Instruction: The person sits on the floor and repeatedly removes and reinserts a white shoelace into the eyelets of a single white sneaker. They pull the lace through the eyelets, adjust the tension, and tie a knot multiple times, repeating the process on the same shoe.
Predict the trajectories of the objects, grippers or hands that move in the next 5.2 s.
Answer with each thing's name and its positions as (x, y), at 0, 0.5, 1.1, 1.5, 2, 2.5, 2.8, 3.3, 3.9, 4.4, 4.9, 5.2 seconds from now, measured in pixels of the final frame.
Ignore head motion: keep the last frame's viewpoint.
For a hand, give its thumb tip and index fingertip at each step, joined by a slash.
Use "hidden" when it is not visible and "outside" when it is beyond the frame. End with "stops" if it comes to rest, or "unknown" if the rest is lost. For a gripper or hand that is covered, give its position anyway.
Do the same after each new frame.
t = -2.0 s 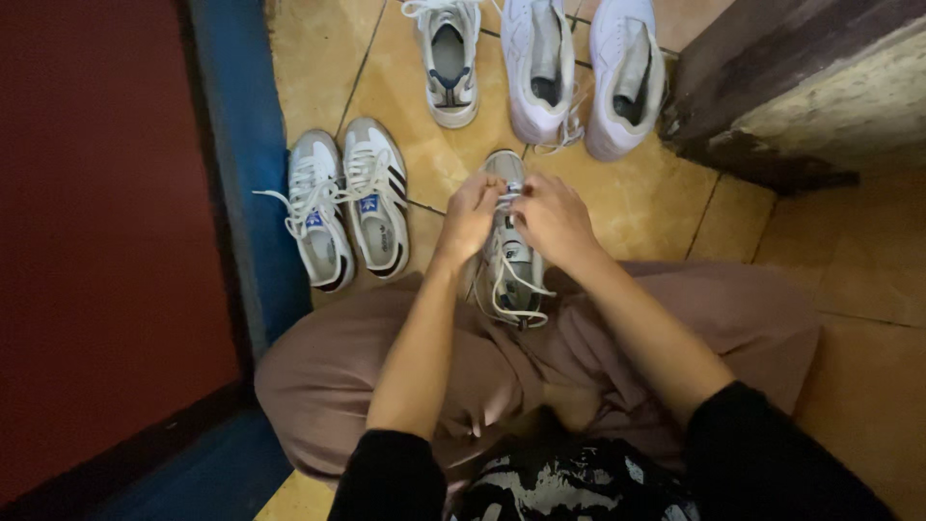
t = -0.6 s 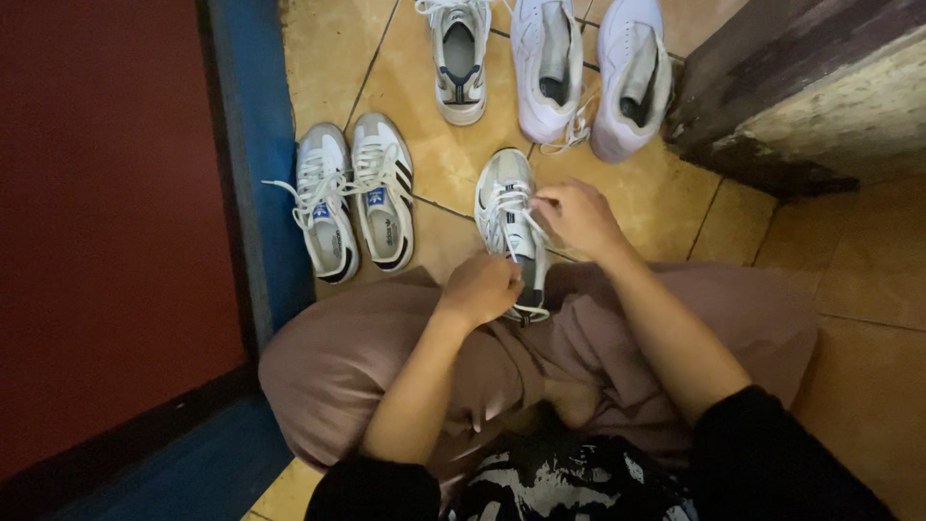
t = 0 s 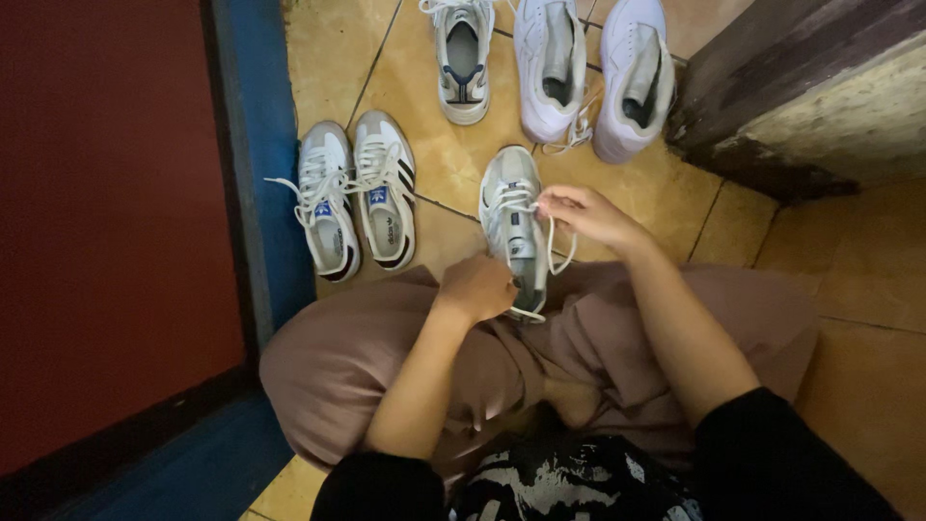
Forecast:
white shoelace: (530, 213) (525, 199) (530, 214) (525, 217) (518, 217) (518, 216) (519, 220) (508, 220) (506, 214) (507, 209) (510, 214) (510, 219)
left hand: (509, 288)/(501, 287) (529, 266)/(517, 232) (520, 251)/(510, 230) (523, 259)/(502, 220) (523, 256)/(502, 216) (518, 251)/(496, 217) (525, 258)/(483, 220) (507, 249)/(488, 225) (504, 242)/(487, 223) (504, 237)/(485, 211) (504, 238)/(492, 213) (504, 234)/(496, 218)
right hand: (545, 207)/(542, 212) (568, 181)/(549, 154) (544, 201)/(548, 194) (526, 197)/(528, 184) (521, 206)/(521, 200) (531, 209)/(534, 207) (538, 213)/(539, 210) (520, 219)/(523, 217) (526, 221)/(525, 211) (525, 216)/(525, 214) (529, 222)/(522, 219) (519, 220)/(519, 215)

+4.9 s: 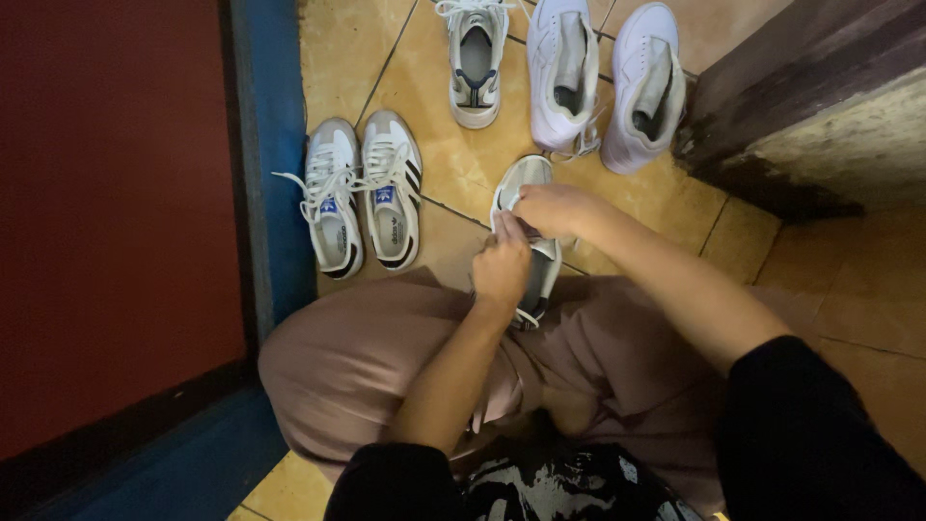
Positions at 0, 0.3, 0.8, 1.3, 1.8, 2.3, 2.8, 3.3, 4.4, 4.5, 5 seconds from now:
white and gray sneaker with navy heel: (528, 240) (529, 241) (527, 241) (528, 250) (516, 244) (516, 244) (516, 244) (507, 239) (512, 241) (515, 242) (541, 234)
white shoelace: (517, 216) (519, 219) (531, 196) (514, 237) (501, 267) (527, 193) (497, 243) (494, 224) (509, 237) (510, 242) (533, 244)
left hand: (511, 238)/(500, 213) (511, 234)/(504, 218) (511, 239)/(496, 212) (519, 247)/(490, 225) (448, 168)/(485, 176) (476, 195)/(487, 212) (475, 194)/(490, 193) (486, 218)/(480, 216) (503, 208)/(494, 209) (503, 208)/(495, 206) (507, 158)/(518, 142)
right hand: (535, 225)/(528, 221) (528, 221)/(528, 216) (467, 91)/(469, 99) (381, 125)/(379, 134) (476, 248)/(483, 233) (624, 44)/(616, 44) (499, 219)/(486, 212) (501, 244)/(509, 229) (533, 276)/(529, 271) (540, 292)/(539, 287) (571, 378)/(559, 368)

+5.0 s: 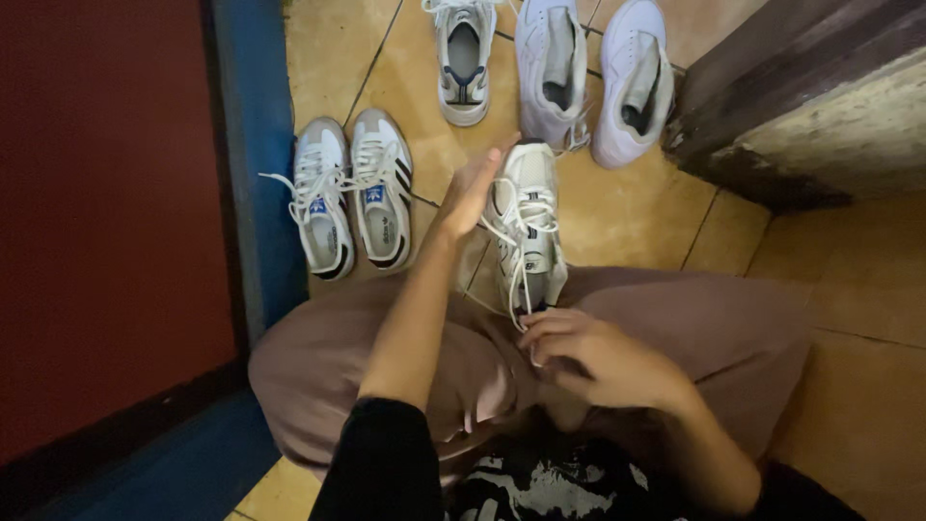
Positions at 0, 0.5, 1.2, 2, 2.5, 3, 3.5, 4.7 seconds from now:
white shoelace: (518, 243) (502, 247) (520, 239) (523, 218) (524, 208) (524, 238) (510, 237) (507, 231)
left hand: (493, 155)/(506, 137) (489, 132)/(525, 143) (523, 159)/(524, 138) (515, 247)/(509, 245) (516, 265)/(514, 261) (512, 222)/(506, 228) (510, 174)/(519, 155) (511, 174)/(520, 155)
right hand: (557, 378)/(544, 368) (561, 450)/(559, 439) (665, 503)/(657, 511) (544, 233)/(547, 208) (552, 232)/(557, 199) (503, 273)/(504, 268) (500, 305)/(503, 305) (526, 230)/(527, 221)

